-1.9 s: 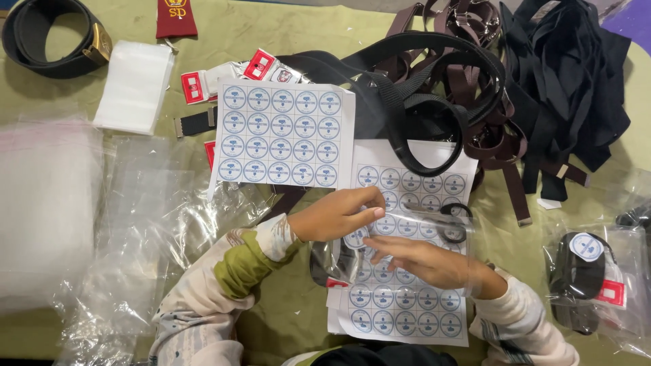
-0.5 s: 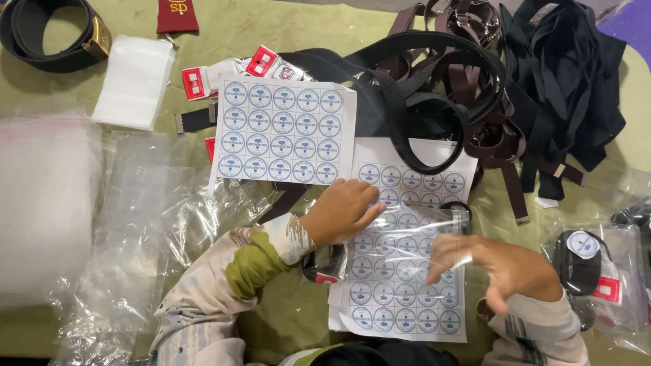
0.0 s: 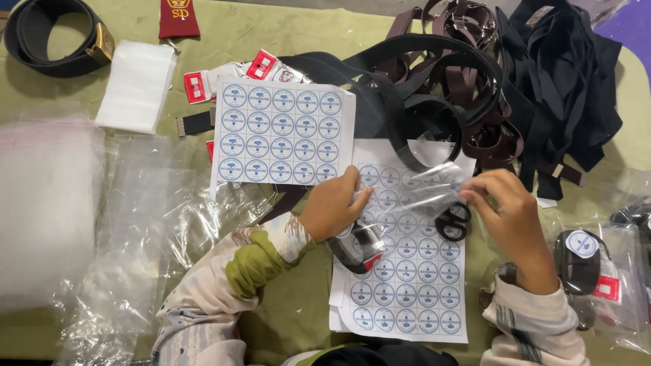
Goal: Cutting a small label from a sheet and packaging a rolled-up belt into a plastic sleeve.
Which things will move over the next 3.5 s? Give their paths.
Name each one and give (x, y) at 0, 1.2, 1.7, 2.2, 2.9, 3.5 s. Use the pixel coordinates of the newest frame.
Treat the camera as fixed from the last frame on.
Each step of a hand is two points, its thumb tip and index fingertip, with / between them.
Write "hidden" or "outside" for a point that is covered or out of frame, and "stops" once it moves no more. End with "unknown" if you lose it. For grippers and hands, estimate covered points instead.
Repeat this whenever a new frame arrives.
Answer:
rolled black belt in clear plastic sleeve: (374, 228) (380, 204) (389, 201) (400, 194) (414, 202) (406, 233)
left hand: (370, 189)/(355, 191) (344, 156)/(342, 169) (359, 158)/(349, 164) (366, 182)/(359, 157) (374, 198)/(368, 190) (366, 195)/(360, 192)
right hand: (462, 197)/(465, 188) (424, 194)/(419, 201) (437, 188)/(434, 198) (465, 193)/(502, 187) (485, 204)/(490, 203) (483, 213)/(482, 211)

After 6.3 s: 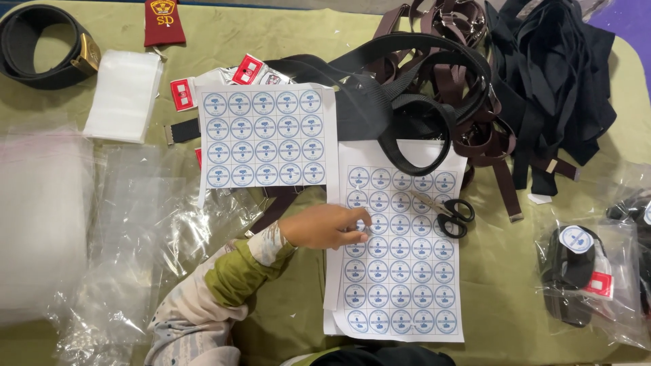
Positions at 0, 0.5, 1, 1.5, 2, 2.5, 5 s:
smaller sheet of round blue labels: (265, 137) (265, 137) (265, 137) (291, 154) (87, 93) (151, 189) (151, 189)
black belt with red tag on its buckle: hidden hidden hidden (212, 161) (212, 161) hidden (335, 273)
left hand: (365, 234)/(366, 227) (362, 236)/(363, 222) (259, 199)/(253, 132) (284, 195)/(292, 171) (155, 115)/(144, 75) (316, 202)/(318, 172) (79, 224)/(36, 239)

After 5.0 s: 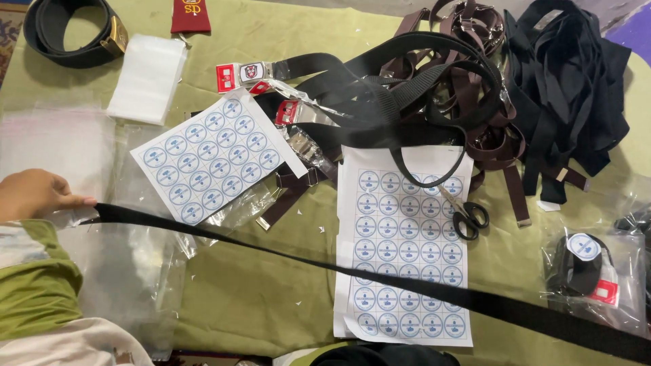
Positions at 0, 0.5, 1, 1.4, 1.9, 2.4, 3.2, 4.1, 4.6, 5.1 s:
black belt with red tag on its buckle: (341, 269) (346, 235) (321, 227) (283, 196) (275, 214) (264, 182) (264, 224) (265, 216) (269, 211) (268, 211)
left hand: (97, 200)/(55, 212) (302, 216)/(306, 168) (407, 300)/(421, 292) (256, 196)/(228, 201) (372, 212)/(383, 191) (293, 197)/(299, 200) (373, 208)/(363, 198) (366, 203)/(362, 200) (370, 208)/(368, 207) (368, 208)/(370, 203)

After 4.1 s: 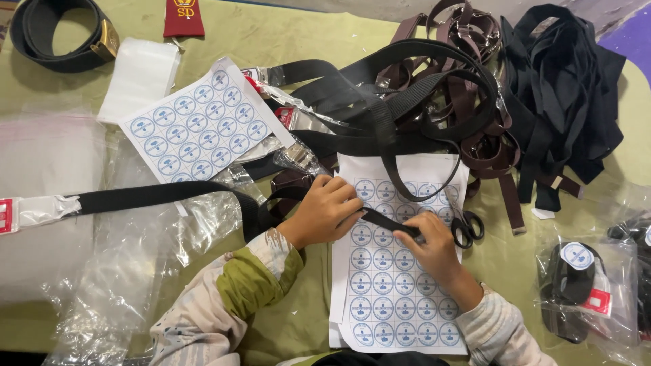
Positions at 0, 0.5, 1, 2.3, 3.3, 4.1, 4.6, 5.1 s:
black belt with red tag on its buckle: (259, 222) (263, 217) (262, 219) (263, 218) (280, 222) (301, 231) (374, 221) (372, 254)
left hand: (361, 212)/(358, 208) (366, 216)/(364, 215) (364, 216)/(366, 211) (365, 215)/(362, 207) (378, 240)/(370, 221) (376, 227)/(373, 224) (373, 225)/(361, 216) (367, 223)/(368, 222)
right hand: (394, 232)/(403, 227) (383, 247)/(368, 247) (376, 265)/(385, 244) (405, 223)/(396, 205) (373, 259)/(374, 257) (395, 226)/(397, 215) (397, 223)/(398, 212) (382, 252)/(378, 247)

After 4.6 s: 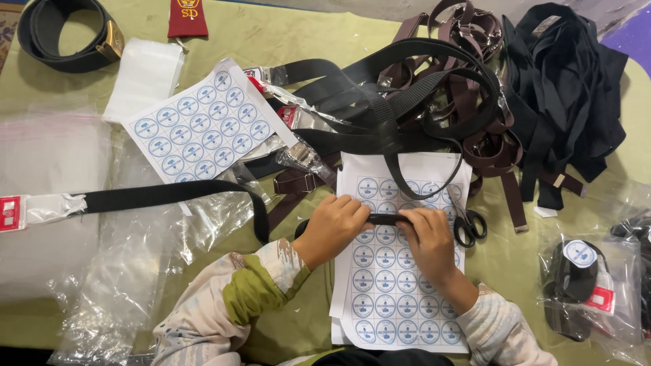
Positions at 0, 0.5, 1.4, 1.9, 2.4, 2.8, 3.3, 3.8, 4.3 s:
black belt with red tag on its buckle: (376, 219) (375, 252) (378, 229) (376, 247) (362, 264) (383, 222) (388, 223) (365, 261) (375, 234)
left hand: (375, 223)/(363, 214) (369, 222)/(370, 220) (346, 236)/(360, 224) (359, 223)/(371, 215) (384, 238)/(400, 219) (380, 234)/(372, 211) (372, 217)/(378, 200) (380, 238)/(397, 235) (376, 227)/(380, 203)
right hand: (399, 221)/(401, 210) (385, 249)/(380, 245) (388, 234)/(398, 230) (385, 275)/(375, 239) (376, 263)/(381, 235) (389, 232)/(403, 225) (399, 235)/(400, 213) (372, 260)/(378, 237) (379, 251)/(394, 218)

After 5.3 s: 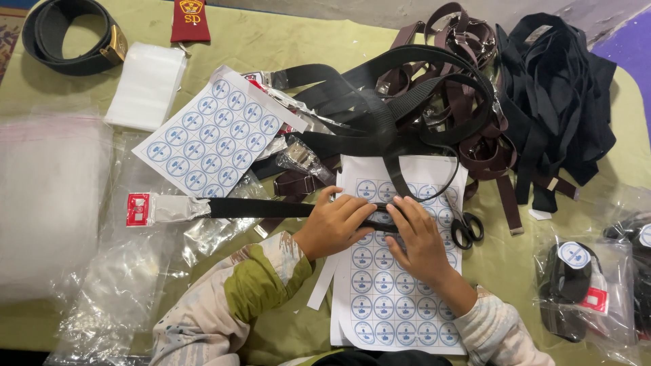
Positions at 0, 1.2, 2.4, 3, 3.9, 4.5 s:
black belt with red tag on its buckle: (379, 218) (385, 226) (380, 220) (370, 249) (393, 213) (394, 218)
left hand: (372, 226)/(375, 206) (376, 237)/(371, 214) (364, 216)/(355, 206) (376, 227)/(373, 214) (352, 199)/(349, 188) (356, 228)/(367, 213)
right hand: (387, 236)/(387, 207) (387, 242)/(412, 209) (408, 232)/(399, 216) (378, 267)/(387, 222) (401, 225)/(417, 210) (390, 231)/(410, 212)

